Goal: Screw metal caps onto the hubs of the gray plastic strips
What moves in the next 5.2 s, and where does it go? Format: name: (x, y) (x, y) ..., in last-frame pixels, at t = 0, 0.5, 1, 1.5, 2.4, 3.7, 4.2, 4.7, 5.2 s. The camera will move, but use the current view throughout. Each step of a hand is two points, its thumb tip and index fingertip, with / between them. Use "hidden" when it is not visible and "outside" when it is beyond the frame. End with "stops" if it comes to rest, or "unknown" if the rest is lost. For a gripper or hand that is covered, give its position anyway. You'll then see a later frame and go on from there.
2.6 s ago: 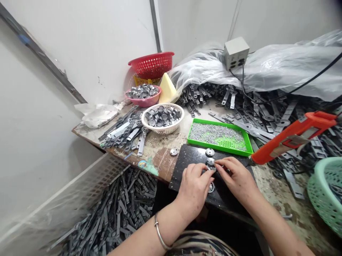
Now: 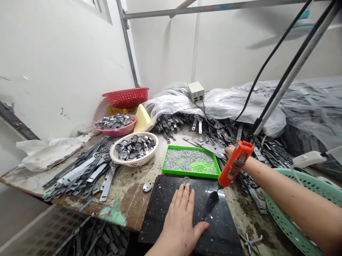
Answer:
gray plastic strip with hub: hidden (241, 140) (244, 230) (188, 185) (191, 186) stops
gray plastic strip with hub: hidden hidden hidden hidden hidden hidden hidden (261, 168) (198, 197)
left hand: (205, 226)/(194, 192) (206, 208)/(191, 183) (183, 204)/(177, 188) (195, 226)/(189, 199) (190, 222)/(186, 197) (192, 231)/(188, 199) (193, 232)/(188, 198) (199, 240)/(192, 201) (207, 249)/(196, 207)

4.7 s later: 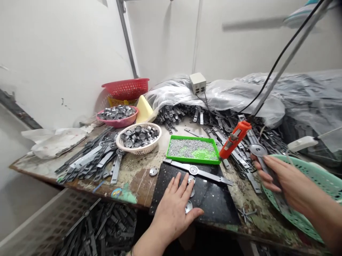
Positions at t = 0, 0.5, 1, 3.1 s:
gray plastic strip with hub: (258, 151) (201, 177) (194, 182) (194, 181)
left hand: (201, 213)/(194, 182) (208, 219)/(198, 187) (205, 218)/(195, 187) (198, 219)/(199, 201)
right hand: (262, 157)/(257, 163) (223, 201)/(214, 188) (204, 187)/(196, 182) unknown

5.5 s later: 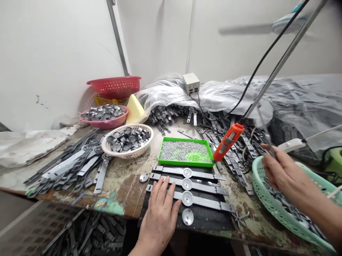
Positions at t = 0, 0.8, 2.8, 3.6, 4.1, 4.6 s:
round spoked metal cap: hidden hidden (217, 170) (186, 169) (189, 172) (189, 172)
left hand: (178, 200)/(177, 184) (180, 241)/(184, 226) (207, 203)/(189, 174) (204, 199)/(185, 174) (204, 198)/(185, 172) (203, 200)/(182, 173)

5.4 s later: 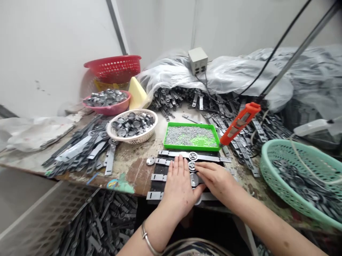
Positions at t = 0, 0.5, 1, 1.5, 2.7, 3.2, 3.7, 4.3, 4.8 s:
round spoked metal cap: hidden hidden (268, 156) (193, 180) stops
round spoked metal cap: hidden hidden hidden hidden hidden hidden hidden (286, 167) (298, 165)
left hand: (205, 183)/(186, 159) (204, 181)/(186, 158) (210, 186)/(186, 159) (211, 201)/(187, 168) (206, 195)/(187, 164) (206, 195)/(187, 165) (207, 197)/(187, 166) stops
right hand: (203, 171)/(197, 168) (279, 160)/(278, 165) (274, 166)/(268, 155) (198, 183)/(195, 181) unknown

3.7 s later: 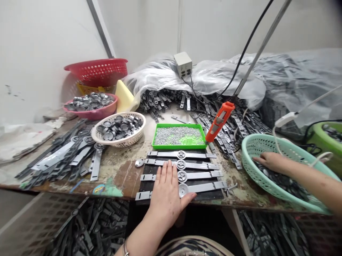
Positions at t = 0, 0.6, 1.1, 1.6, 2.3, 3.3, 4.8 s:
orange electric screwdriver: (220, 122) (220, 122) (220, 122) (220, 122) (220, 122) (220, 123) (212, 92)
round spoked metal cap: hidden (262, 159) (269, 156) (192, 188) (183, 194) hidden (183, 191)
left hand: (195, 193)/(175, 165) (194, 191)/(175, 165) (195, 193)/(176, 166) (200, 201)/(177, 166) (191, 197)/(176, 167) (204, 180)/(184, 155) (193, 142)/(191, 143)
right hand: (252, 155)/(263, 163) (261, 159)/(256, 154) (266, 157)/(269, 156) (193, 192)/(189, 191) (191, 202)/(184, 197) (210, 128)/(213, 126) (197, 96)/(199, 99)

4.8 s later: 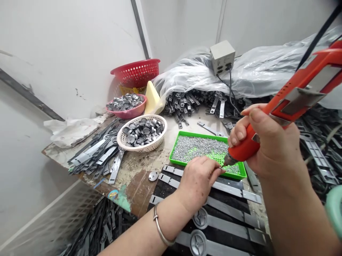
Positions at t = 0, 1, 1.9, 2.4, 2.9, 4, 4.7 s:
orange electric screwdriver: (286, 105) (328, 91) (323, 99) (317, 105) (304, 109) (218, 140) (219, 141)
left hand: (224, 171)/(221, 171) (232, 168)/(227, 152) (226, 167)/(223, 170) (224, 172)/(221, 175) (220, 179)/(218, 180) (232, 234)/(211, 183) (231, 229)/(210, 183)
right hand: (247, 111)/(249, 116) (269, 101)/(269, 106) (264, 108)/(266, 112) (253, 117)/(256, 118) (239, 126)/(245, 126) (194, 147)/(202, 144) (195, 151)/(203, 146)

